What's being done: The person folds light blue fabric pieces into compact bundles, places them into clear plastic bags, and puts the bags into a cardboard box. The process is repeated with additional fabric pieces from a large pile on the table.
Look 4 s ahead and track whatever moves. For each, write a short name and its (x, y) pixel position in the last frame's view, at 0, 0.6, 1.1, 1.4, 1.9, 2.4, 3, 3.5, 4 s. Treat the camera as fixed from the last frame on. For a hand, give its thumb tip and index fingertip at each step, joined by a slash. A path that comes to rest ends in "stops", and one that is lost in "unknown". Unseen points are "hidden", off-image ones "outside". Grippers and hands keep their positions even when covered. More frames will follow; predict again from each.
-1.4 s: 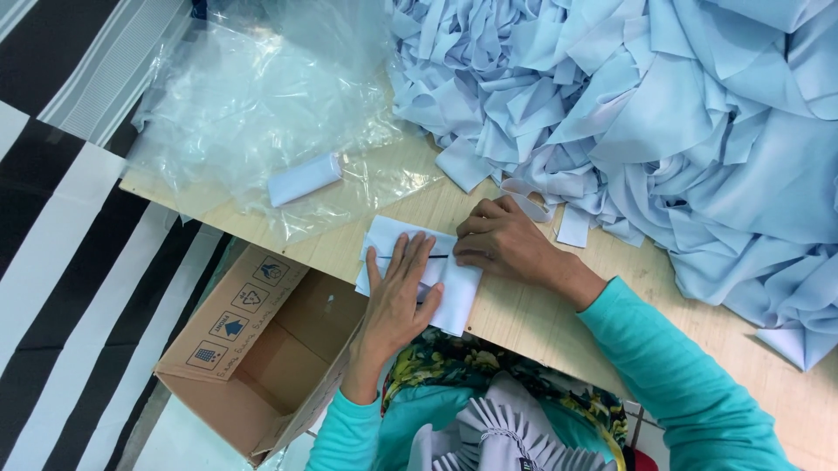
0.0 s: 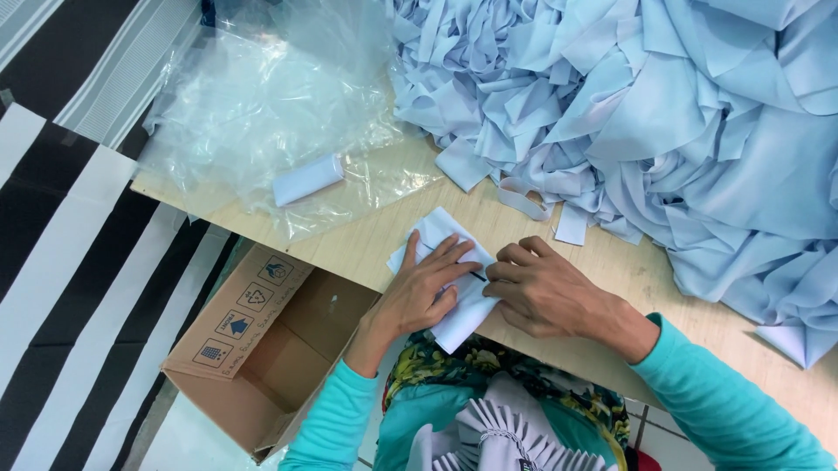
light blue folded fabric bundle: (446, 279) (453, 277) (454, 273) (455, 273) (454, 268) (452, 261) stops
left hand: (458, 288)/(480, 267) (450, 284)/(468, 271) (462, 289)/(459, 262) (449, 288)/(452, 273) (446, 288)/(448, 274) (473, 300)/(473, 279) stops
right hand: (498, 306)/(493, 298) (487, 286)/(486, 282) (474, 273)/(475, 268) (476, 270)/(470, 254) (482, 254)/(481, 248) (477, 259)/(475, 246) (488, 257)/(484, 250) (484, 246)/(484, 239) (475, 245)/(484, 242)

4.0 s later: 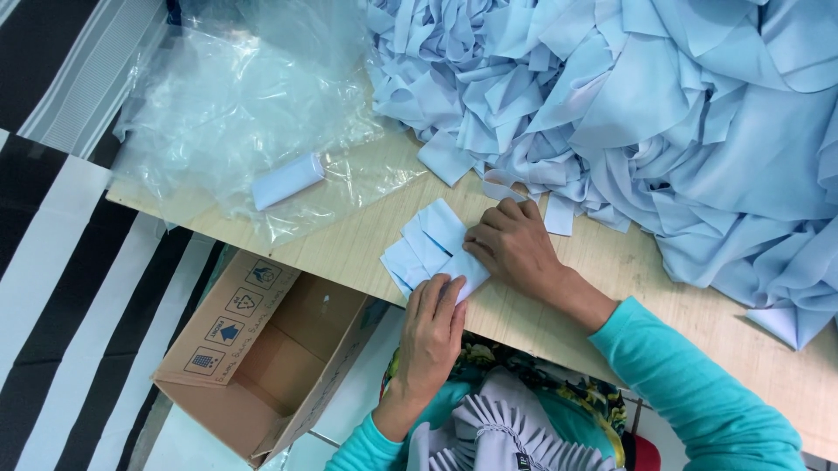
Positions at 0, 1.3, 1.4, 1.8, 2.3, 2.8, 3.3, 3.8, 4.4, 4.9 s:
light blue folded fabric bundle: (440, 259) (442, 265) (440, 265) (436, 259) (435, 253) (429, 243) (434, 254) (425, 251) (441, 237) (423, 234)
left hand: (462, 302)/(462, 280) (436, 301)/(437, 273) (427, 291)/(430, 269) (415, 270)/(417, 255) (409, 261)/(409, 249) (434, 275)/(438, 256) (428, 277)/(422, 255) (432, 283)/(435, 260) (444, 252)/(438, 230) (438, 238)/(430, 225)
right hand: (465, 243)/(474, 239) (478, 272)/(475, 255) (468, 262)/(471, 253) (466, 245)/(464, 229) (458, 235)/(455, 231) (445, 265)/(446, 241) (448, 260)/(453, 248) (452, 253)/(453, 245) (462, 241)/(454, 228) (445, 232)/(453, 206)

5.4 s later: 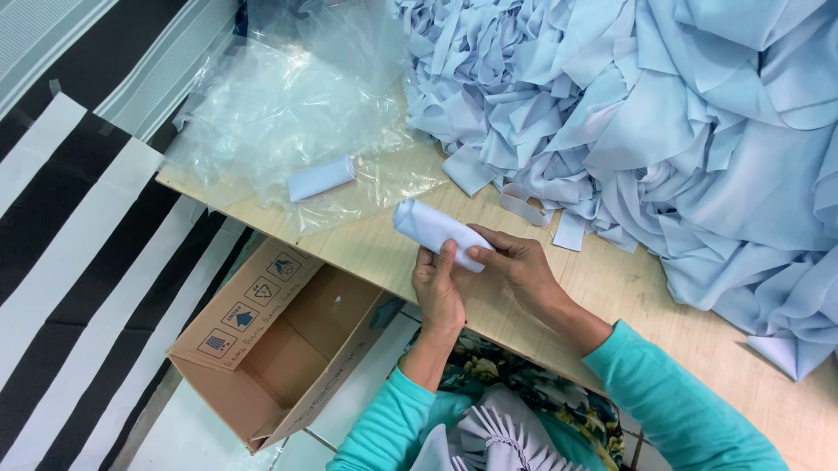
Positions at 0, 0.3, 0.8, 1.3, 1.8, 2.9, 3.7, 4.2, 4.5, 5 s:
light blue folded fabric bundle: (441, 234) (450, 236) (518, 185) (516, 194) (522, 200) (528, 248) (492, 275) (459, 271) (444, 274) (413, 262)
small light blue fabric roll: (321, 178) (321, 178) (324, 180) (354, 203) (379, 219) (400, 224) (427, 231) stops
clear plastic bag: (365, 183) (365, 183) (365, 191) (388, 222) (410, 247) (436, 248) (471, 261) (467, 263) (468, 266) (447, 259)
left hand: (450, 240)/(442, 228) (456, 239)/(453, 229) (421, 200)/(407, 189) (432, 253)/(427, 250) (484, 272)/(473, 264) (511, 257)/(506, 256) (472, 280)/(441, 228) (468, 287)/(438, 232) stops
right hand: (462, 250)/(463, 226) (470, 246)/(470, 227) (539, 206)/(544, 187) (540, 209)/(544, 192) (543, 213)/(544, 195) (555, 254)/(548, 239) (514, 278)/(509, 265) (475, 274)/(478, 261) (474, 280)/(469, 266) (451, 269)/(451, 253)

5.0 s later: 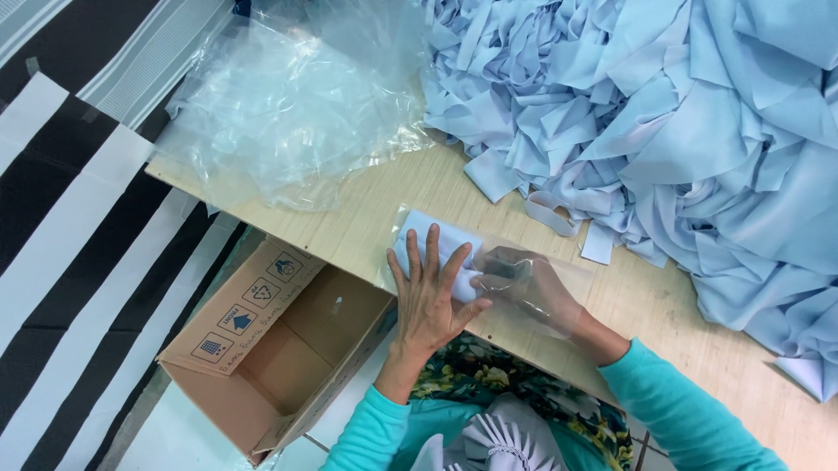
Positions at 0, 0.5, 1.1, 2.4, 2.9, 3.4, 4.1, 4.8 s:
light blue folded fabric bundle: (436, 271) (422, 253) (437, 254) (606, 324) (608, 264) (552, 289) (545, 299) (532, 295)
small light blue fabric roll: (440, 239) (440, 239) (442, 226) (534, 307) (551, 241) (501, 278) (499, 288) (488, 290)
clear plastic bag: (477, 271) (464, 257) (487, 258) (623, 284) (619, 289) (540, 340) (531, 297) (514, 290)
left hand: (493, 305)/(468, 243) (489, 291)/(474, 241) (481, 232)/(487, 206) (566, 314)/(563, 278) (541, 269)/(557, 276) (498, 339)/(515, 332) (480, 325)/(489, 319) (462, 303)/(455, 283)
right hand: (476, 280)/(475, 262) (507, 272)/(490, 252) (634, 277)/(620, 256) (585, 324)/(598, 275) (587, 283)/(580, 268) (543, 355)/(540, 331) (554, 331)/(546, 326) (551, 313)/(550, 295)

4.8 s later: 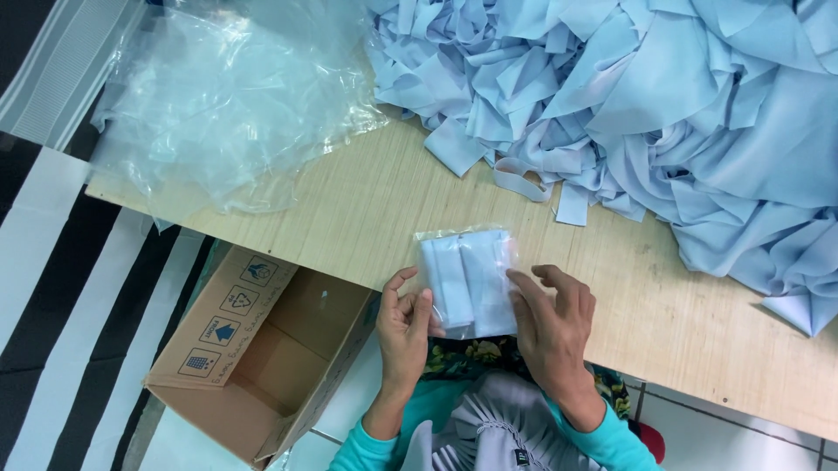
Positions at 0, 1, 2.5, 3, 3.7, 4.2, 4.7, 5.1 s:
light blue folded fabric bundle: (490, 281) (306, 385) (352, 307) (329, 302) (329, 302) hidden hidden hidden
small light blue fabric roll: (446, 280) hidden (328, 298) (311, 294) (311, 294) hidden hidden hidden
clear plastic bag: (467, 281) (339, 372) (349, 303) (330, 294) stops
curved light blue fabric piece: hidden hidden hidden hidden hidden (738, 142) (738, 142) (755, 134)
left hand: (426, 294)/(419, 272) (334, 375)/(342, 326) (339, 306)/(327, 319) (303, 300)/(303, 306) (257, 284)/(254, 278) (445, 284)/(455, 282) (692, 188)/(698, 179) (711, 170)/(720, 173)
right hand: (518, 292)/(514, 274) (372, 381)/(356, 354) (306, 382)/(312, 374) (310, 384)/(330, 354) (308, 368)/(315, 353) (582, 301)/(573, 287) (777, 184)/(789, 156) (712, 208)/(701, 196)

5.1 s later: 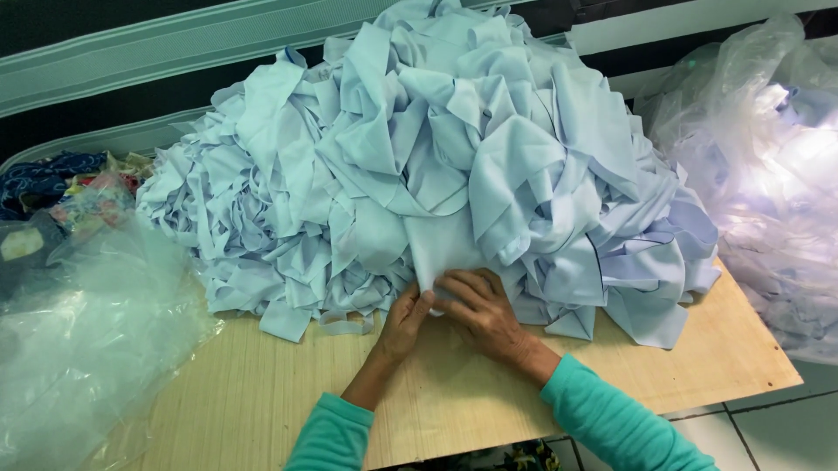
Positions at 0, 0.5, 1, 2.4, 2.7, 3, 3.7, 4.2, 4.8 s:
curved light blue fabric piece: (443, 251) (460, 270) (486, 342) (444, 372) (418, 360) (422, 355) (410, 373) (355, 397) (374, 395)
left hand: (428, 285)/(445, 278) (445, 289)/(436, 278) (455, 343)/(465, 336) (430, 349)/(436, 344) (421, 332)/(439, 313) (416, 336)/(436, 310) (369, 390)/(379, 356) (267, 457)/(298, 431) (336, 406)/(331, 369)
right hand: (439, 311)/(432, 304) (503, 226)/(518, 198) (514, 227)/(500, 211) (460, 327)/(469, 366) (478, 283)/(462, 261) (484, 287)/(465, 264) (464, 342)/(450, 345) (430, 418)/(411, 399) (434, 429)/(441, 411)

